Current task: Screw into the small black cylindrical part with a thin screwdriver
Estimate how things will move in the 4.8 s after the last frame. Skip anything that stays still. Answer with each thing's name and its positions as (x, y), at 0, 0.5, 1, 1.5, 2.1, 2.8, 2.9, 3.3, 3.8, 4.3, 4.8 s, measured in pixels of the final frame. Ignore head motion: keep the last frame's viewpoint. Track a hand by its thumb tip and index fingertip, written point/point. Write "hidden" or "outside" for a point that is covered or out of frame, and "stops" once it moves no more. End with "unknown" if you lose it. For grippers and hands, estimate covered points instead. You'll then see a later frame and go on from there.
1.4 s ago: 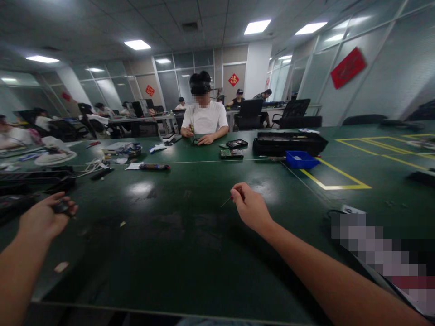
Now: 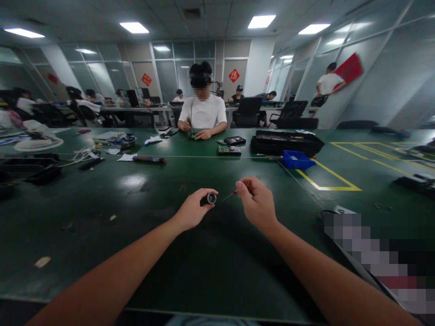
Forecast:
right hand: (238, 183)/(237, 186) (236, 184)/(234, 184) (228, 189)/(235, 195) (225, 194)/(232, 197) (230, 195)/(225, 195) (234, 187)/(229, 192) (234, 188)/(229, 186) (241, 179)/(235, 183) (240, 180)/(236, 184) (238, 183)/(234, 184) (227, 190)/(232, 195)

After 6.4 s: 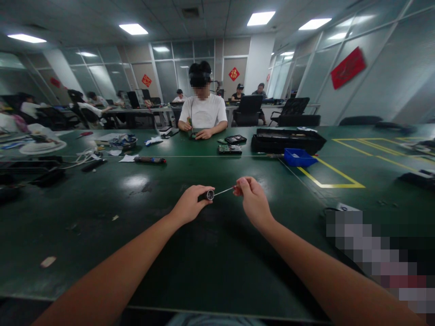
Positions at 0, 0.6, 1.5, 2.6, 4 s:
black cylindrical part with silver rim: (207, 196) (208, 196) (208, 197) (206, 194) (198, 187)
small round black insert: (210, 195) (212, 196) (211, 197) (210, 194) (215, 209)
left hand: (211, 201)/(216, 189) (213, 202)/(216, 190) (213, 203)/(217, 191) (210, 199)/(214, 188) (205, 189)/(204, 180)
right hand: (241, 178)/(237, 183) (226, 189)/(238, 199) (231, 188)/(225, 190) (242, 178)/(237, 183) (231, 187)/(230, 189)

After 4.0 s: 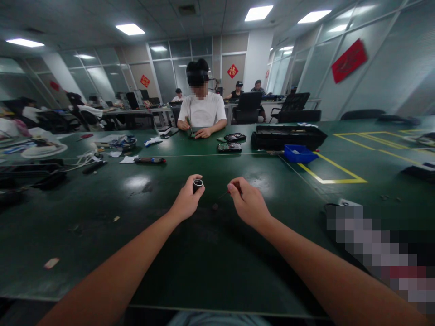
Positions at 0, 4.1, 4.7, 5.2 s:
black cylindrical part with silver rim: hidden (33, 209) (134, 181) (203, 189)
left hand: (205, 187)/(203, 179) (35, 207)/(33, 199) (136, 176)/(139, 168) (205, 184)/(210, 176)

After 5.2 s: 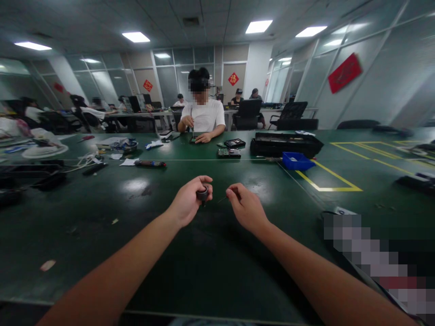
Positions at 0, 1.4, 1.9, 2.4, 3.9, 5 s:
black cylindrical part with silver rim: (203, 194) (207, 198) stops
left hand: (205, 189)/(210, 181) (213, 204)/(216, 193) stops
right hand: (229, 190)/(227, 193) (231, 189)/(231, 187) (226, 191)/(236, 201) (226, 200)/(221, 194) (227, 194)/(224, 192) (238, 182)/(234, 185)

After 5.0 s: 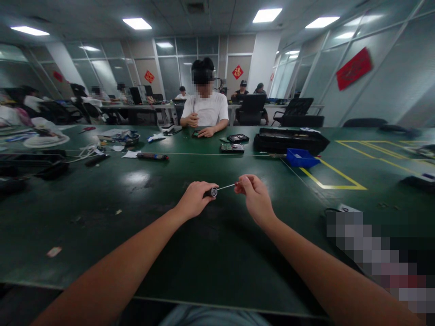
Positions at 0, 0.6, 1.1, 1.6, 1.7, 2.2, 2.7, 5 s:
small round black insert: (214, 192) (217, 196) (225, 199) (225, 199) (225, 199) (219, 201) (215, 197) hidden
left hand: (214, 198)/(219, 187) (215, 201)/(222, 191) (213, 198)/(218, 190) (219, 196)/(216, 192) (219, 197)/(216, 193) stops
right hand: (244, 177)/(239, 179) (235, 184)/(233, 184) (235, 185)/(233, 186) (239, 182)/(237, 184) (239, 182)/(237, 184) (236, 184)/(234, 187) (238, 182)/(236, 184) (234, 184)/(231, 187)

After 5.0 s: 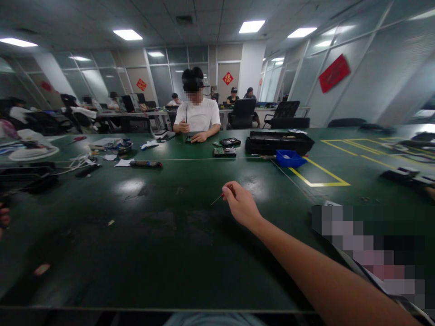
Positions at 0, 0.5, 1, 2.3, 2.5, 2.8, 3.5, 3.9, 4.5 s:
black cylindrical part with silver rim: hidden hidden (78, 197) (200, 196) (200, 194) (203, 197) stops

